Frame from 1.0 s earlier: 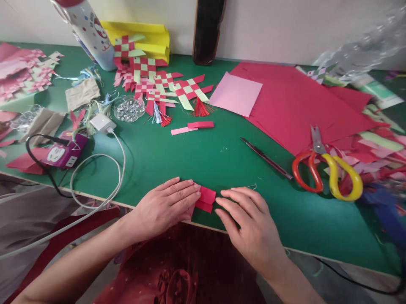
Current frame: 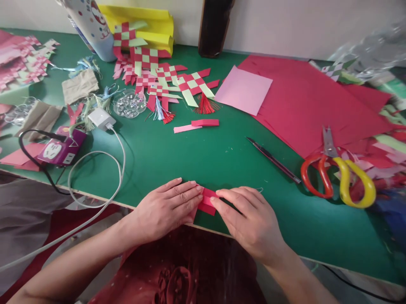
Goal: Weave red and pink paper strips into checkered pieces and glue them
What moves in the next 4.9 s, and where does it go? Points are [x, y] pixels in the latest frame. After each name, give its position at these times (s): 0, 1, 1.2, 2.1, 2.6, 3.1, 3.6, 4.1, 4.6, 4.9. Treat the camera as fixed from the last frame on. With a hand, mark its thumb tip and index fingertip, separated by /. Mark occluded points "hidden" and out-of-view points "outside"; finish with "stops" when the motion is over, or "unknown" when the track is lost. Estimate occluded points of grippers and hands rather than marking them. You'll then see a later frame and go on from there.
red and pink woven paper piece: [200, 202] [198, 203] [197, 203] [194, 198] stops
left hand: [193, 217]/[203, 197] [194, 216]/[202, 188] [195, 225]/[202, 188] [178, 223]/[190, 209] [182, 220]/[194, 212] [179, 224]/[188, 213] [178, 221]/[187, 213] stops
right hand: [222, 203]/[211, 200] [208, 219]/[203, 203] [201, 224]/[195, 205] [200, 218]/[194, 198] [200, 189]/[194, 178] [198, 186]/[198, 177] stops

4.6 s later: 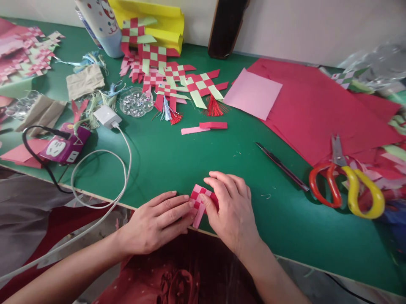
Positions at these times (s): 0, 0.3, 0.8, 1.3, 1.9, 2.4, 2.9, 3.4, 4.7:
red and pink woven paper piece: [200, 203] [201, 202] [200, 203] [200, 203] [200, 203] [201, 203] [199, 203] [198, 205] [209, 233]
left hand: [183, 226]/[195, 219] [183, 227]/[194, 221] [183, 227]/[195, 218] [183, 227]/[195, 218] [183, 226]/[196, 217] [183, 227]/[195, 218] [184, 226]/[195, 216] [183, 225]/[194, 218] [199, 226]/[210, 227]
right hand: [206, 191]/[205, 181] [206, 191]/[205, 180] [205, 191]/[203, 191] [205, 192]/[203, 189] [203, 193]/[203, 191] [205, 193]/[205, 182] [203, 195]/[200, 188] [198, 194]/[197, 188] [246, 241]/[235, 200]

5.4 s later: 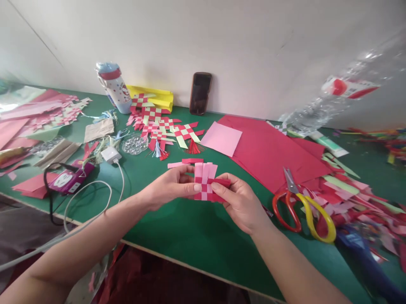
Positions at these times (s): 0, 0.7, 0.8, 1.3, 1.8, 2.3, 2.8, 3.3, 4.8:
red and pink woven paper piece: [207, 183] [208, 184] [207, 184] [206, 185] [206, 188] [204, 192] [194, 244] [197, 235] [200, 235]
left hand: [205, 186]/[205, 171] [212, 189]/[209, 188] [211, 188]/[208, 187] [210, 190]/[207, 189] [210, 194]/[207, 193] [209, 185]/[207, 192] [202, 233]/[194, 239] [173, 249]/[183, 236] [189, 271]/[194, 240]
right hand: [212, 183]/[213, 185] [216, 181]/[216, 189] [216, 180]/[216, 189] [215, 181]/[216, 189] [211, 184]/[210, 188] [207, 187]/[206, 194] [196, 214]/[200, 220] [201, 218]/[202, 221] [206, 225]/[203, 226]

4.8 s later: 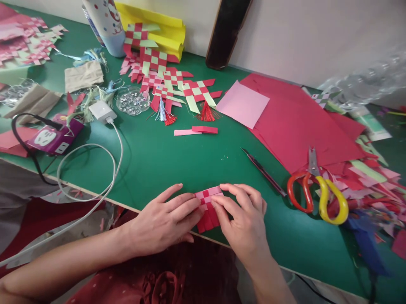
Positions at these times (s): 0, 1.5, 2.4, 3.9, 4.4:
left hand: [194, 237]/[202, 212] [184, 225]/[200, 220] [185, 225]/[201, 220] [200, 223]/[206, 205] [200, 220]/[209, 204]
right hand: [216, 199]/[213, 200] [218, 197]/[214, 200] [217, 222]/[207, 211] [218, 187]/[216, 189] [219, 186]/[211, 182]

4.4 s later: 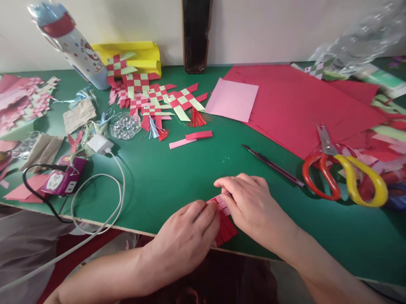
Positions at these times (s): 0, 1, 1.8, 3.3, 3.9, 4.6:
left hand: [213, 232]/[218, 213] [212, 230]/[220, 208] [207, 230]/[218, 209] [211, 257]/[224, 225] [212, 258]/[224, 223] [203, 264]/[211, 232]
right hand: [225, 191]/[216, 189] [229, 190]/[219, 190] [247, 194]/[238, 173] [233, 208]/[228, 200] [226, 226]/[218, 209] [222, 240]/[218, 202]

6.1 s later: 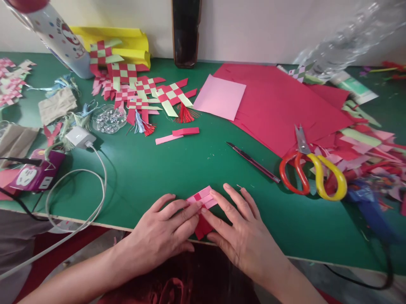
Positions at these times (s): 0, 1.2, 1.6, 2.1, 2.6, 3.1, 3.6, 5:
blue hot glue gun: [367, 203] [371, 201] outside outside [311, 208] [302, 200] [301, 197] [303, 208]
left hand: [195, 248]/[196, 218] [188, 234]/[203, 216] [192, 238]/[205, 217] [195, 244]/[205, 217] [188, 238]/[205, 216] [186, 235]/[205, 214] [187, 237]/[205, 214] [187, 242]/[206, 217]
right hand: [211, 227]/[200, 208] [362, 209]/[387, 196] outside [402, 244]/[396, 239] [307, 211]/[305, 204] [297, 204]/[297, 199] [296, 202]/[297, 196] [299, 213]/[297, 196]

